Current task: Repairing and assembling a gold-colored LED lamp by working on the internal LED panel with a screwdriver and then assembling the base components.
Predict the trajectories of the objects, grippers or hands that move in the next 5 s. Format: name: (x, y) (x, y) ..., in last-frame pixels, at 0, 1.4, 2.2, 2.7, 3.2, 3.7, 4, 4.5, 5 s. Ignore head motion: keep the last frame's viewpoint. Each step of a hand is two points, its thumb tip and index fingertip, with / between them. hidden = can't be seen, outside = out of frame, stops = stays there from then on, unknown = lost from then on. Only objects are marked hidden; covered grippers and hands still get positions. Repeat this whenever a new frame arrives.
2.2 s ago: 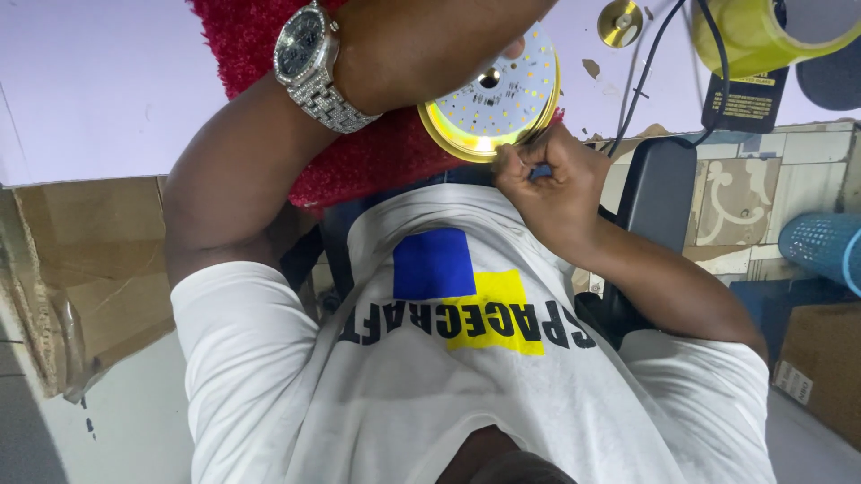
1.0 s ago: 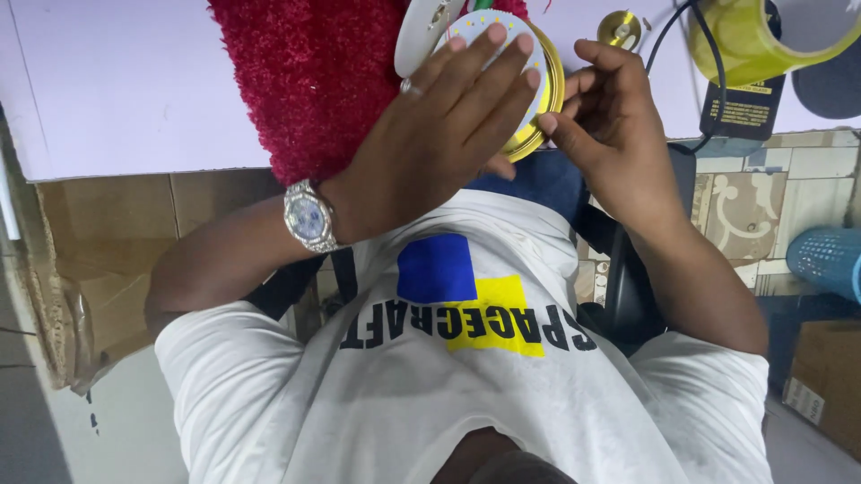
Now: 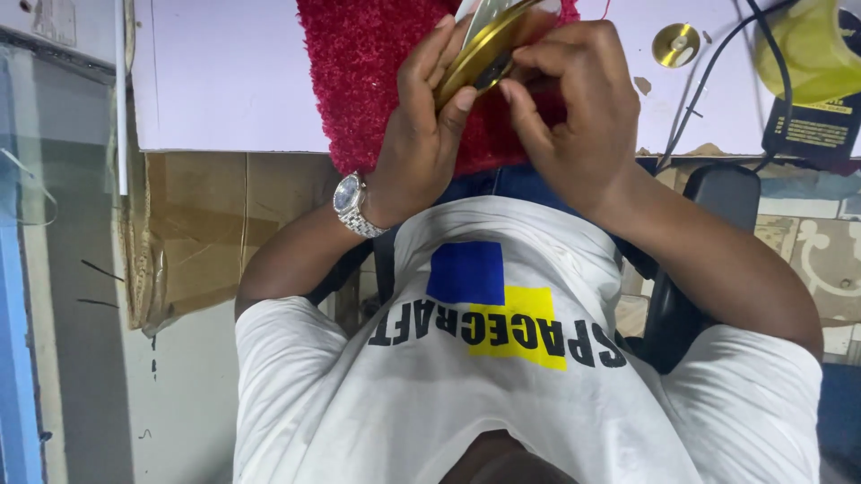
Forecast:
round gold lamp head with white LED panel: (487, 51) (521, 84) (514, 118) (503, 117) stops
left hand: (472, 98)/(446, 29) (499, 124)/(485, 55) (499, 152)/(500, 133) (508, 159)/(500, 138) (500, 151)/(513, 118) (506, 148)/(523, 103) (498, 141)/(521, 106) (484, 136)/(496, 117) (488, 144)/(489, 137)
right hand: (505, 76)/(526, 51) (535, 113)/(542, 117) (561, 178)/(550, 160) (530, 160)/(511, 141) (531, 144)/(517, 132) (532, 152)/(515, 148) (528, 144)/(517, 148) (522, 143)/(506, 129) (518, 138)/(506, 132)

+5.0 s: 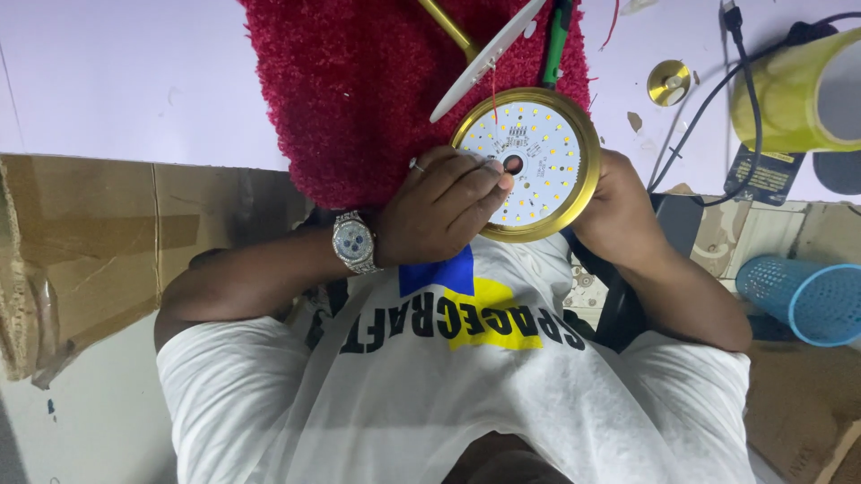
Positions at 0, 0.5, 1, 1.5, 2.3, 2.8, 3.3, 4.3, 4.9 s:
round gold lamp head with white LED panel: (523, 165) (525, 164) (526, 167) (528, 167) (499, 104) (508, 122) (509, 113) (484, 116) (490, 114)
left hand: (506, 195)/(507, 187) (501, 201)/(501, 192) (505, 189)/(512, 181) (506, 190)/(514, 178) (479, 144)/(440, 64) (486, 153)/(450, 73) (483, 144)/(450, 69) (478, 135)/(436, 71) (477, 134)/(444, 75)
right hand: (533, 185)/(520, 177) (539, 187)/(523, 180) (537, 190)/(529, 191) (536, 192)/(528, 196) (635, 84)/(586, 67) (535, 116)/(537, 115) (557, 106)/(535, 113) (516, 149)/(530, 137) (507, 141)/(525, 133)

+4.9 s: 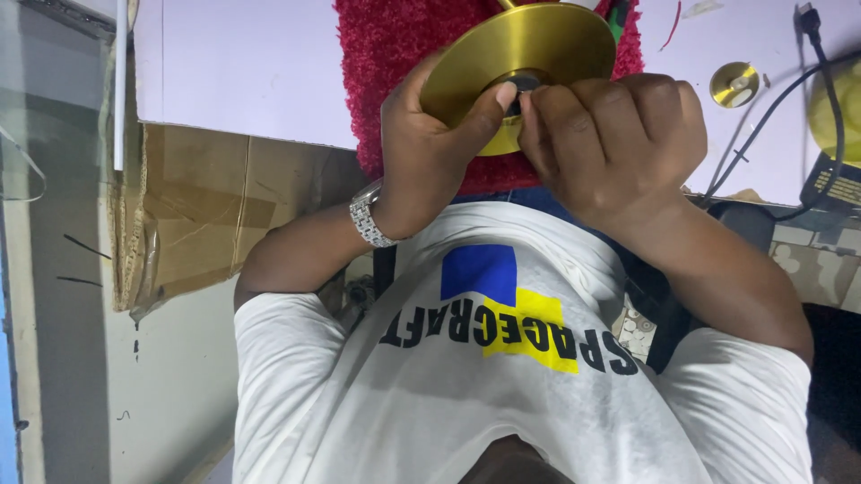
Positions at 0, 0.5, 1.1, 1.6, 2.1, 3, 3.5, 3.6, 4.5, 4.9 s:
round gold lamp head with white LED panel: (518, 78) (530, 86) (514, 79) (519, 82) (524, 84) (522, 82) (522, 80) (522, 81) (531, 80) (537, 95)
left hand: (505, 94)/(483, 50) (519, 112)/(497, 79) (503, 83)/(473, 35) (509, 91)/(486, 43) (513, 100)/(488, 51) (510, 95)/(480, 40) (508, 94)/(480, 44) (509, 91)/(485, 45) (516, 100)/(496, 53) (529, 112)/(517, 60)
right hand: (530, 98)/(549, 94) (539, 101)/(560, 125) (584, 66)/(631, 14) (534, 94)/(563, 23) (532, 97)/(567, 52) (536, 99)/(553, 20) (546, 93)/(604, 14) (546, 92)/(599, 27) (554, 83)/(601, 34) (556, 102)/(572, 35)

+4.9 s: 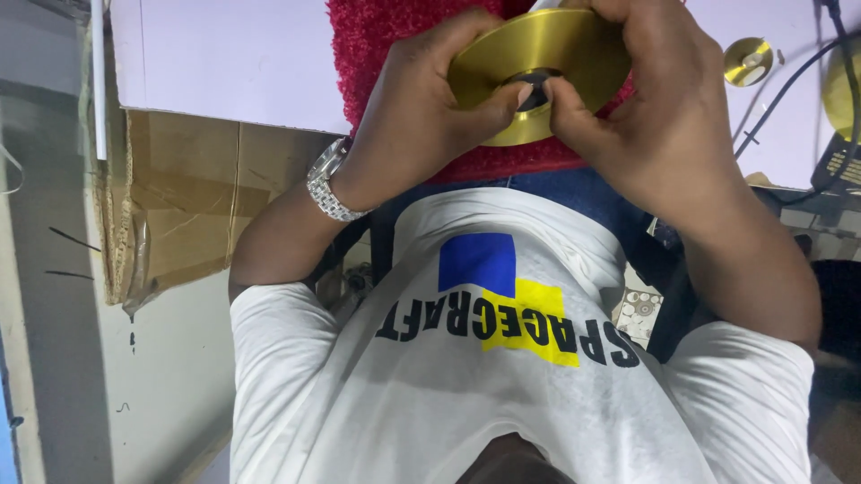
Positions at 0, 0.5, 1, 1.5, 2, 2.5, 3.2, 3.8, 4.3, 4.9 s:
round gold lamp head with white LED panel: (538, 77) (528, 83) (512, 57) (503, 56) (505, 62) (521, 58) (523, 57) (519, 54) (527, 58) (531, 53)
left hand: (530, 96)/(517, 39) (520, 100)/(515, 74) (510, 70)/outside (502, 62)/outside (506, 59)/(484, 6) (511, 73)/(486, 43) (511, 82)/(479, 83) (507, 81)/(477, 78) (511, 83)/(484, 62) (504, 87)/(507, 14)
right hand: (558, 84)/(577, 11) (529, 87)/(544, 38) (554, 49)/(571, 50) (546, 49)/(559, 42) (549, 45)/(560, 56) (558, 60)/(576, 82) (547, 71)/(562, 90) (509, 104)/(571, 103) (538, 62)/outside (554, 49)/outside

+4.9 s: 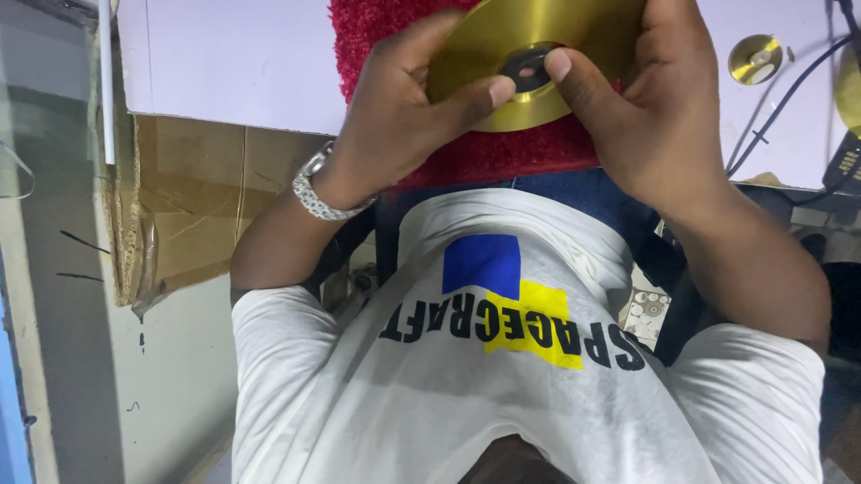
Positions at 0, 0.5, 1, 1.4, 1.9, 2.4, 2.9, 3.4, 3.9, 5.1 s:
round gold lamp head with white LED panel: (533, 56) (526, 74) (503, 60) (507, 60) (516, 61) (522, 82) (515, 61) stops
left hand: (506, 91)/(508, 17) (525, 87)/(505, 52) (499, 70)/outside (502, 68)/outside (506, 76)/(475, 64) (508, 115)/(492, 86) (498, 89)/(472, 68) (499, 88)/(471, 70) (500, 69)/(474, 41) (505, 82)/(482, 65)
right hand: (556, 52)/outside (535, 70)/(570, 21) (568, 45)/(577, 44) (534, 57)/(549, 62) (535, 64)/(547, 61) (552, 71)/(554, 88) (552, 73)/(594, 10) (545, 65)/(577, 31) (563, 63)/(581, 12) (545, 64)/(584, 39)

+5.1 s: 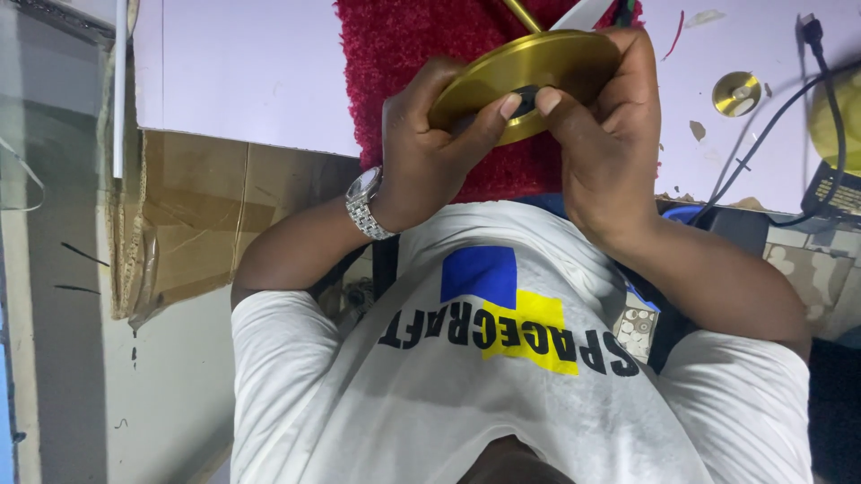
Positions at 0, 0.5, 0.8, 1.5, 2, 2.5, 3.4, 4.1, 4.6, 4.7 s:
round gold lamp head with white LED panel: (525, 86) (525, 78) (528, 82) (531, 87) (531, 88) (530, 87) (518, 68) (545, 102) (572, 135) (575, 136)
left hand: (510, 106)/(488, 90) (506, 106)/(484, 64) (508, 113)/(487, 83) (508, 120)/(492, 86) (504, 122)/(490, 91) (506, 118)/(489, 85) (495, 88)/(474, 28) (506, 134)/(523, 96) (568, 172)/(568, 131) (579, 190)/(570, 127)
right hand: (547, 91)/(584, 69) (546, 85)/(580, 40) (528, 97)/(578, 46) (527, 102)/(583, 57) (527, 102)/(579, 59) (526, 100)/(580, 59) (560, 80)/(579, 26) (588, 126)/(639, 35) (563, 177)/(638, 77) (584, 169)/(630, 84)

